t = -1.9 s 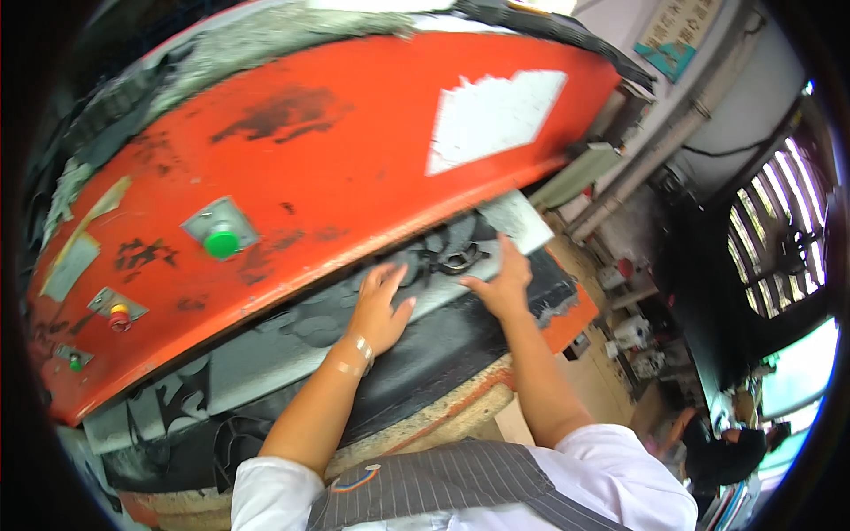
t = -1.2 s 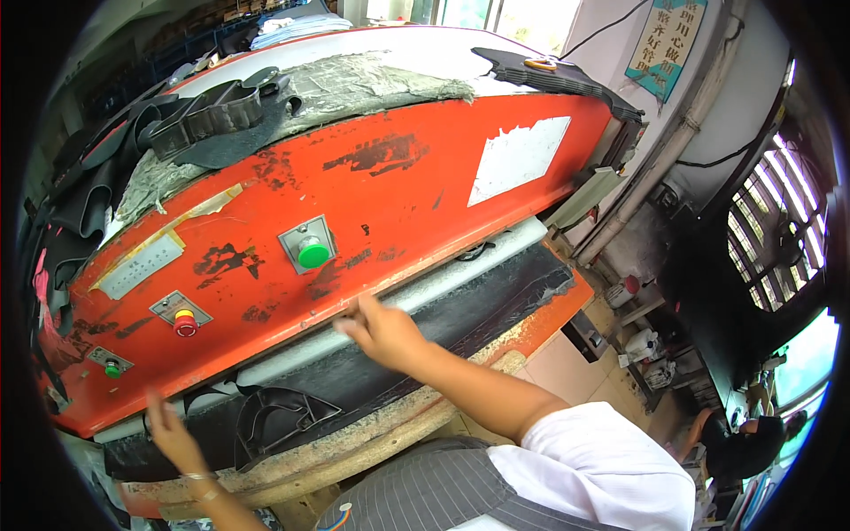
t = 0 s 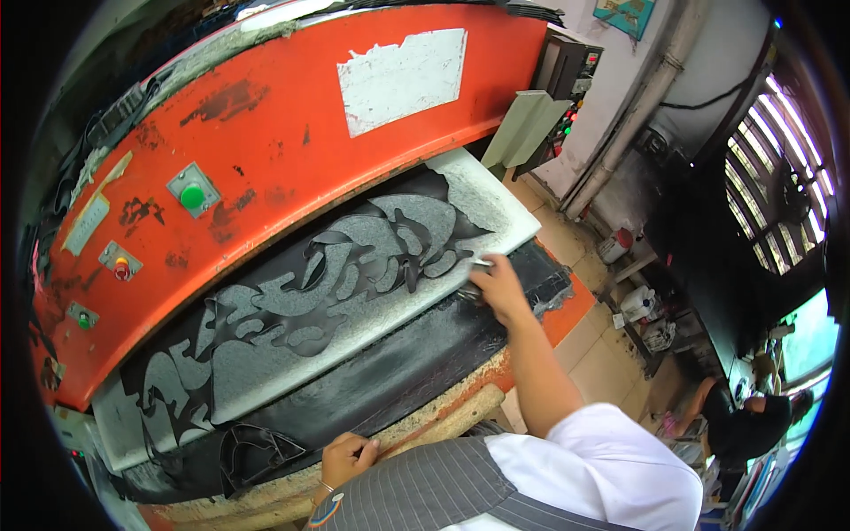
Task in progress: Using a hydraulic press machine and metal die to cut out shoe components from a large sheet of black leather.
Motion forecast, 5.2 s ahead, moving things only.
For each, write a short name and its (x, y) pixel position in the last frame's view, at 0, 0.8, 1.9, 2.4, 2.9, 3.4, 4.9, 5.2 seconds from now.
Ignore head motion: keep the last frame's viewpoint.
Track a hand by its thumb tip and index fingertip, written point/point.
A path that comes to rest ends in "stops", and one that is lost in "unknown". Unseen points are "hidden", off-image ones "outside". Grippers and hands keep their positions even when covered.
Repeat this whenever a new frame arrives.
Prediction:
small metal cutting die: (474, 281) (405, 483) (375, 527) (376, 492) (380, 441) stops
large black leather sheet: (299, 285) (299, 285) (299, 285) (299, 285) (299, 285) (283, 307) (258, 323) (261, 320)
small black leather cutouts: (474, 284) (399, 504) outside outside hidden hidden hidden hidden
left hand: (376, 443)/(372, 447) (414, 508)/(388, 498) outside outside outside (177, 510)/(182, 509) (163, 424)/(150, 416) (218, 422)/(192, 400)
right hand: (470, 273)/(479, 259) (420, 503)/(402, 500) outside (349, 383)/(335, 366) (321, 377)/(319, 351) (283, 301)/(297, 281) (380, 296)/(399, 281) (388, 254)/(413, 224)

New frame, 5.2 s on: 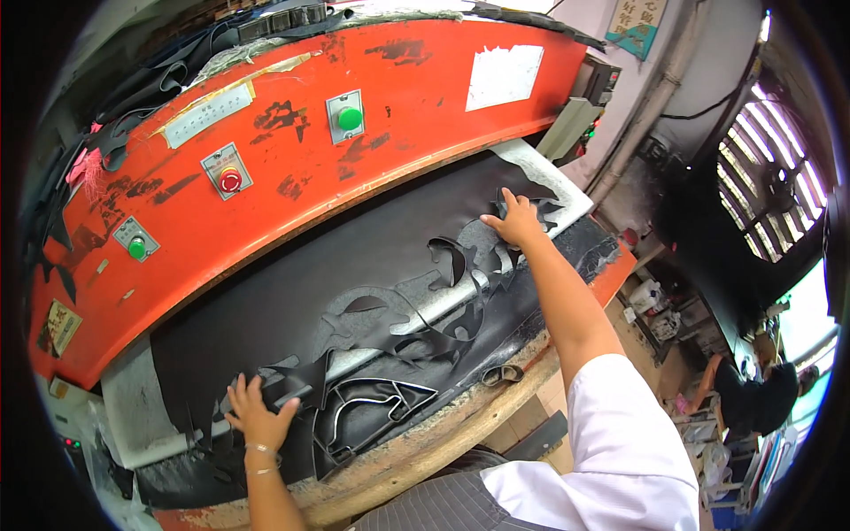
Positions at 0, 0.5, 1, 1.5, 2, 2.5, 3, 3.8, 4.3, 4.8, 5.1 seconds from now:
large curved metal cutting die: (372, 416) (372, 416) (382, 426) (404, 417) (405, 420) (277, 401) (256, 357) (228, 375) (219, 360) stops
large black leather sheet: (345, 285) (357, 303) (328, 353) (279, 365) (307, 351) stops
left hand: (287, 407)/(250, 382) (283, 479)/(283, 473) (278, 490)/(262, 478) outside/(266, 507) (220, 404)/(207, 378) (203, 413)/(188, 390) (198, 405)/(170, 382) (183, 390)/(161, 366) (163, 373)/(163, 367) (219, 435)/(218, 437) (251, 464)/(250, 462)
right hand: (490, 216)/(510, 192) (557, 231)/(563, 227) (410, 426)/(389, 428) (376, 455)/(360, 457) (364, 461)/(362, 456) (243, 360)/(228, 334) (261, 347)/(267, 325) (251, 394)/(251, 359) (410, 176)/(428, 158) (313, 380)/(309, 329) (309, 468)/(289, 445)

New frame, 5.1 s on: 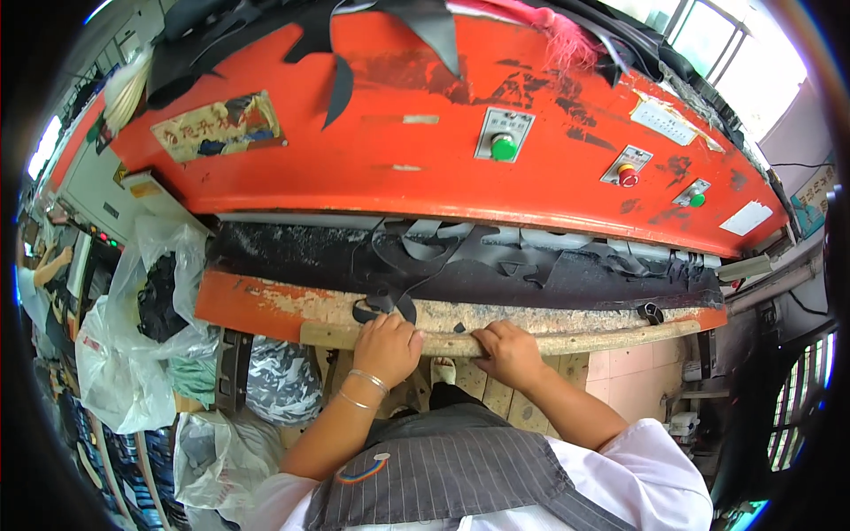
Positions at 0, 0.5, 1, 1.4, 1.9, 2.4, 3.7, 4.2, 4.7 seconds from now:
large curved metal cutting die: (431, 226) (431, 226) (439, 222) (479, 229) (465, 229) (463, 228) hidden (464, 237) (456, 219)
curved black leather cutouts: hidden hidden (414, 232) (480, 210) (472, 203) (473, 202) hidden hidden (457, 196)
left hand: (419, 336)/(412, 334) (417, 331)/(411, 327) (384, 297)/(381, 269) (402, 246)/(398, 219) (386, 240)/(384, 233) (384, 244)/(381, 238) (420, 425)/(409, 419) (416, 414)/(409, 405) (361, 258)/(367, 247)
right hand: (474, 365)/(475, 336) (448, 275)/(430, 266) (412, 197)/(412, 192) (519, 225)/(522, 222) (509, 272)/(522, 231) (508, 274)/(518, 236) (469, 437)/(470, 417) (501, 338)/(512, 308) (477, 255)/(491, 206)

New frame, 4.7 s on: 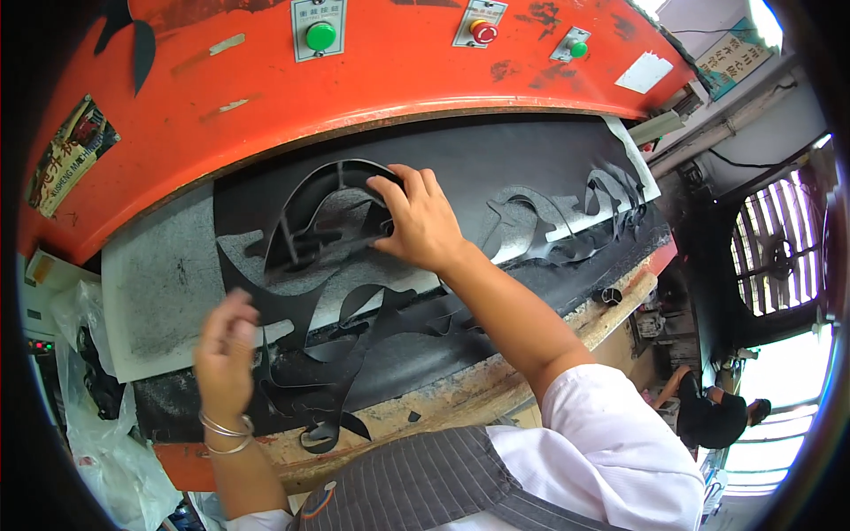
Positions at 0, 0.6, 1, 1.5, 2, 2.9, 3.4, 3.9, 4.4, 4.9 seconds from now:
large curved metal cutting die: (332, 219) (378, 334) (582, 288) (612, 211) (461, 185) (455, 183) (486, 195) (482, 190) (478, 185) (474, 180)
curved black leather cutouts: (321, 190) (448, 341) (610, 306) (416, 432) (471, 372) stops
left hand: (242, 325)/(245, 303) (401, 411)/(382, 360) (567, 326)/(561, 312) (394, 453)/(380, 438) (450, 268)/(428, 255) (436, 242)/(427, 233) (392, 210)/(383, 212) (464, 252)/(443, 289) (521, 385)/(504, 366) (490, 287)/(473, 270)
right hand: (378, 245)/(371, 181) (444, 453)/(413, 387) (584, 381)/(581, 343) (599, 267)/(596, 242) (457, 236)/(451, 215) (487, 219)/(496, 194) (638, 119)/(627, 103) (611, 165)/(623, 134) (542, 362)/(529, 340) (455, 225)/(435, 224)

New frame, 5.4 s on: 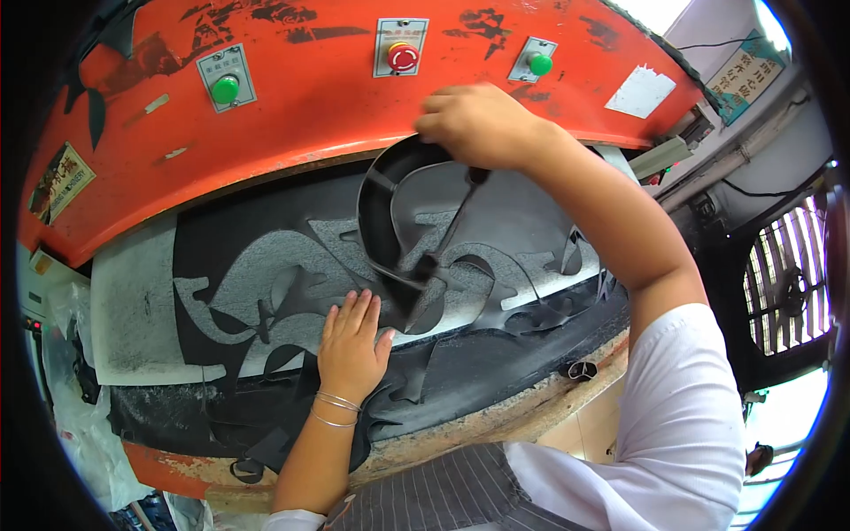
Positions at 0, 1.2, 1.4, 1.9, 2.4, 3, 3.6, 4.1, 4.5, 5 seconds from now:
large curved metal cutting die: (418, 232) (441, 210) (444, 210) (454, 218) hidden hidden hidden hidden hidden (496, 195)
large black leather sheet: (385, 272) (385, 272) (385, 272) (385, 272) (385, 272) (385, 272) (385, 272) (464, 159) (503, 175) (455, 243)
left hand: (391, 335)/(376, 301) (355, 251)/(349, 247) (355, 252)/(349, 247) (328, 257)/(319, 251) (224, 158)/(218, 195) (386, 375)/(378, 364) (424, 333)/(409, 320) (441, 156)/(415, 139) (404, 144)/(381, 134) (429, 195)/(416, 182)
right hand: (434, 151)/(434, 145) (491, 243)/(503, 200) (492, 241)/(503, 199) (537, 215)/(558, 186) (593, 86)/(628, 80) (413, 384)/(407, 358) (475, 284)/(475, 253) (558, 210)/(559, 182) (615, 294)/(612, 262) (616, 330)/(590, 302)

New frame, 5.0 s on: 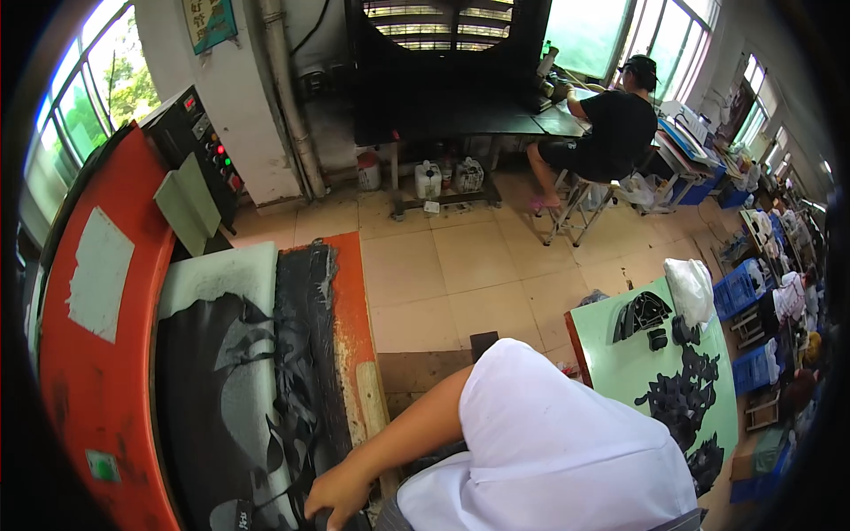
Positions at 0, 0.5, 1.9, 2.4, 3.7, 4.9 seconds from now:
large curved metal cutting die: (236, 515) (245, 525) (240, 478) (245, 473) hidden (278, 490)
left hand: outside outside (273, 517)/(266, 519) (272, 512)/(271, 516) unknown
right hand: outside/(315, 521) outside (273, 479)/(245, 480) (265, 454)/(248, 444) outside/(238, 521) (300, 522)/(299, 523)

